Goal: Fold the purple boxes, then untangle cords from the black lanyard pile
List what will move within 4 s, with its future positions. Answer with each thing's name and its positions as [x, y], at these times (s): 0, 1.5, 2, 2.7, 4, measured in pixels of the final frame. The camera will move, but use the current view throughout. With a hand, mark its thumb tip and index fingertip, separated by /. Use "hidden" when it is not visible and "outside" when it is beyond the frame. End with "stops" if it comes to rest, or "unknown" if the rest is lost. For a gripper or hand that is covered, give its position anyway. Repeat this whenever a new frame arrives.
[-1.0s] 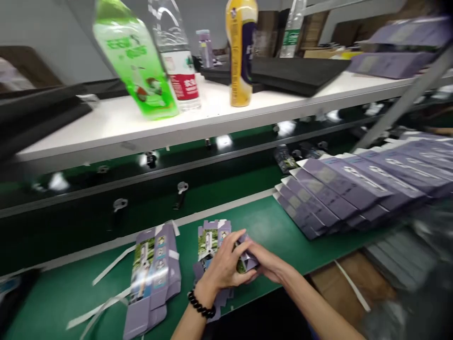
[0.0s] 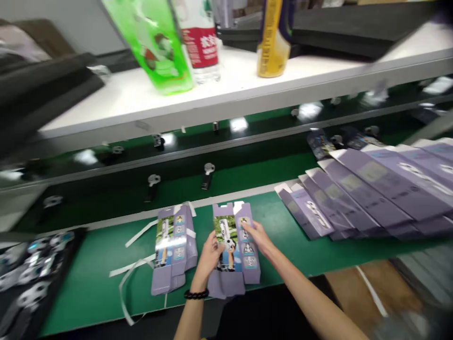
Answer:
purple cardboard box: [234, 246] [191, 242] [186, 187] stops
purple cardboard box: hidden [219, 268] [230, 249] [220, 264] [161, 260]
left hand: [227, 233]/[224, 229] [219, 250]/[206, 223] [234, 255]/[224, 241] [224, 254]/[215, 236] [195, 262]/[179, 239]
right hand: [241, 223]/[238, 226] [207, 220]/[208, 215] unknown

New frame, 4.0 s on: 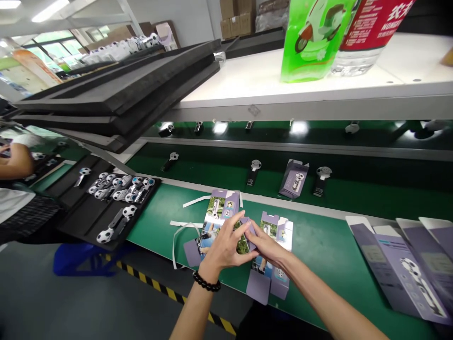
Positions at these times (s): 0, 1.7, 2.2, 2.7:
purple cardboard box: [244, 238] [323, 179] stops
purple cardboard box: [273, 255] [307, 235] [320, 239] [336, 244]
right hand: [244, 224]/[237, 218] [312, 216]/[309, 212] unknown

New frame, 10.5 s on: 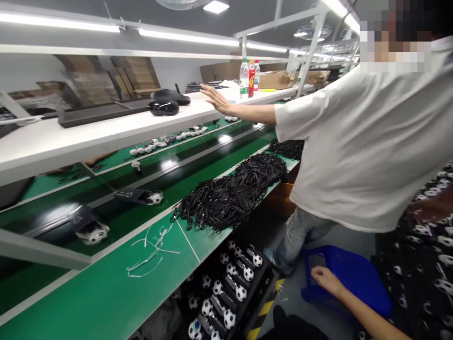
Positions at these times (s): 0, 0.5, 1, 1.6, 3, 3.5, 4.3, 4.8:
black lanyard: hidden hidden [247, 153] [231, 145] [266, 104] [258, 138] [261, 141] [263, 140]

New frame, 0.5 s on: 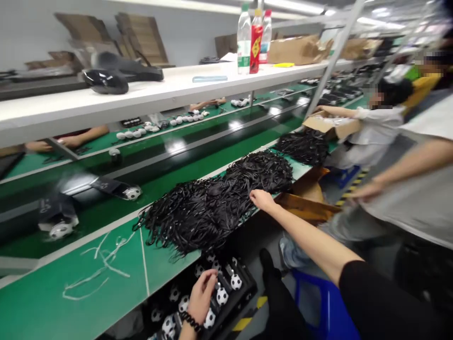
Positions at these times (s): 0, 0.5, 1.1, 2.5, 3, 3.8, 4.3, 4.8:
black lanyard: hidden [234, 160] [211, 147] [270, 88] [253, 138] [258, 143] [261, 142] [269, 138]
left hand: [214, 277]/[215, 277] [237, 183]/[229, 189] [194, 149]/[205, 151] [255, 113]/[251, 128] [256, 133]/[253, 144] [258, 144]/[255, 148] [255, 141]/[256, 143] [271, 139]/[269, 140]
right hand: [251, 199]/[251, 200] [239, 140]/[240, 146] [229, 150]/[220, 146] [286, 43]/[276, 52] [261, 138]/[255, 135] [260, 136]/[259, 145] [268, 137]/[269, 147] [270, 136]/[277, 140]

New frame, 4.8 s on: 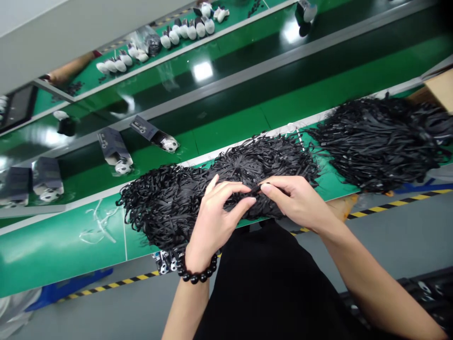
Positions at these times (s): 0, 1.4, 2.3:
black lanyard: [255, 190] [238, 196] [180, 200]
left hand: [255, 200]/[253, 195] [223, 177]/[223, 178] [143, 180]/[146, 203]
right hand: [260, 187]/[270, 203] [255, 200]/[258, 216] [202, 207]/[198, 199]

